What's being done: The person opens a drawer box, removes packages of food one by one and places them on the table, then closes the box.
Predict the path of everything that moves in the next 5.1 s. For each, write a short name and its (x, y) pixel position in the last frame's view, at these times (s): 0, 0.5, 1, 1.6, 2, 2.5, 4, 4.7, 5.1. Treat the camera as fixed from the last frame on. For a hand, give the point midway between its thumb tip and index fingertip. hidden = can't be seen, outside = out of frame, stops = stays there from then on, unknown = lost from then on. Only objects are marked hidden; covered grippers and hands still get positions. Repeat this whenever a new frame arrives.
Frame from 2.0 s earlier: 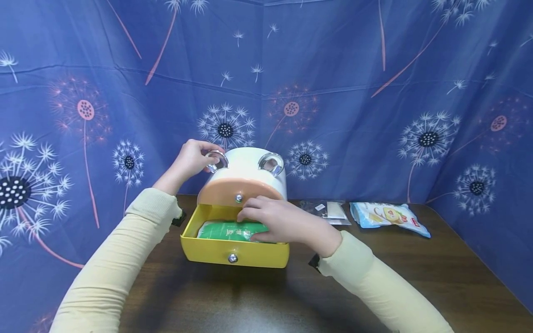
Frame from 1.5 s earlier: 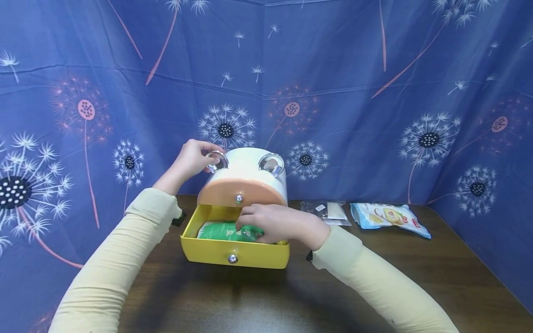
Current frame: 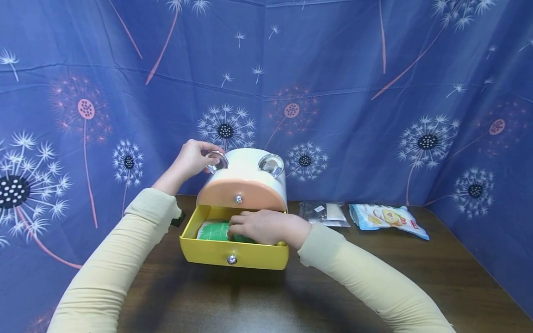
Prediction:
green food pouch: (225, 232) (225, 232) (223, 232) (222, 231) (219, 230) (219, 228) (230, 224) (232, 222) (236, 218)
right hand: (238, 242) (239, 238) (239, 236) (238, 235) (237, 234) (238, 230) (242, 219) (246, 214) (255, 208)

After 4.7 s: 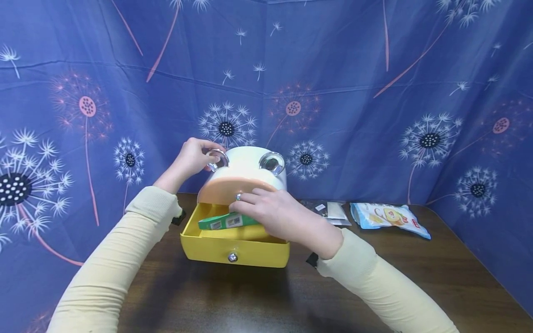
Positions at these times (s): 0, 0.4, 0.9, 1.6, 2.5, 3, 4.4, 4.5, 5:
green food pouch: (233, 220) (237, 217) (245, 211) (274, 199) (312, 196) (324, 203) (327, 224) (326, 227) (325, 236)
right hand: (247, 212) (256, 207) (262, 202) (294, 191) (331, 187) (343, 196) (347, 225) (346, 227) (341, 235)

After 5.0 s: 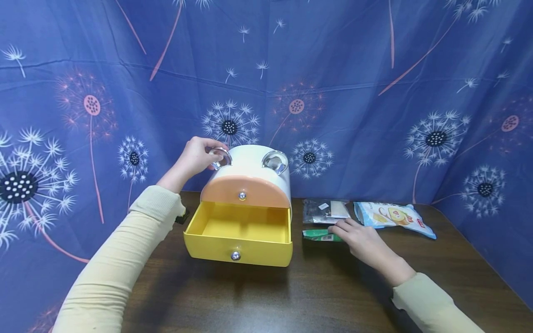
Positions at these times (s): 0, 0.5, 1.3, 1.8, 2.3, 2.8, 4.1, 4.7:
green food pouch: (328, 235) (328, 237) (330, 242) (330, 244) (331, 246) (332, 245) (337, 247) (337, 247)
right hand: (344, 234) (343, 239) (341, 249) (338, 254) (339, 259) (336, 263) (298, 233) (260, 243)

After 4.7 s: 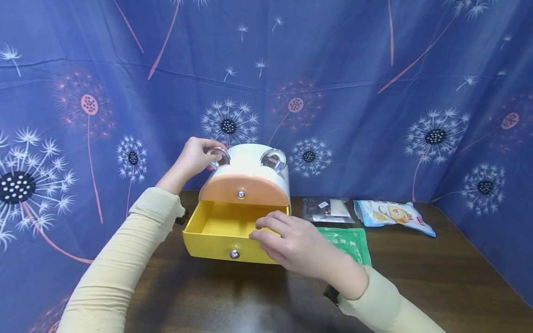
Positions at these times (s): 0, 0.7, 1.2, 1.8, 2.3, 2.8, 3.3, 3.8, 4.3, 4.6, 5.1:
yellow drawer: (236, 245) (236, 245) (236, 245) (236, 245) (237, 243) (239, 233) (241, 226) (243, 219) (244, 216) stops
right hand: (260, 242) (234, 261) (233, 266) (234, 261) (235, 256) (239, 245) (240, 237) (242, 229) (242, 224) stops

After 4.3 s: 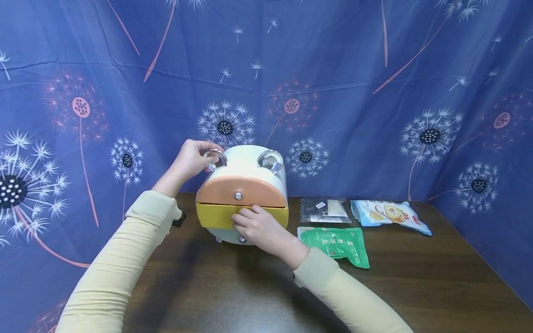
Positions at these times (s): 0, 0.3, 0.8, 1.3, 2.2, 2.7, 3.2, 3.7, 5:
right hand: (239, 226) (240, 225) (240, 225) (240, 224) (242, 244) (241, 249) (242, 246) (243, 244) (241, 250)

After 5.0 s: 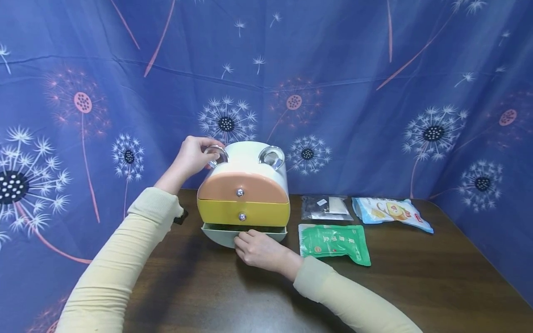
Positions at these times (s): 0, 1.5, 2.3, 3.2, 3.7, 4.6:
pale green drawer: (238, 238) (237, 257) (237, 263) stops
right hand: (242, 247) (237, 272) (237, 279) (235, 260) (242, 249) (242, 251)

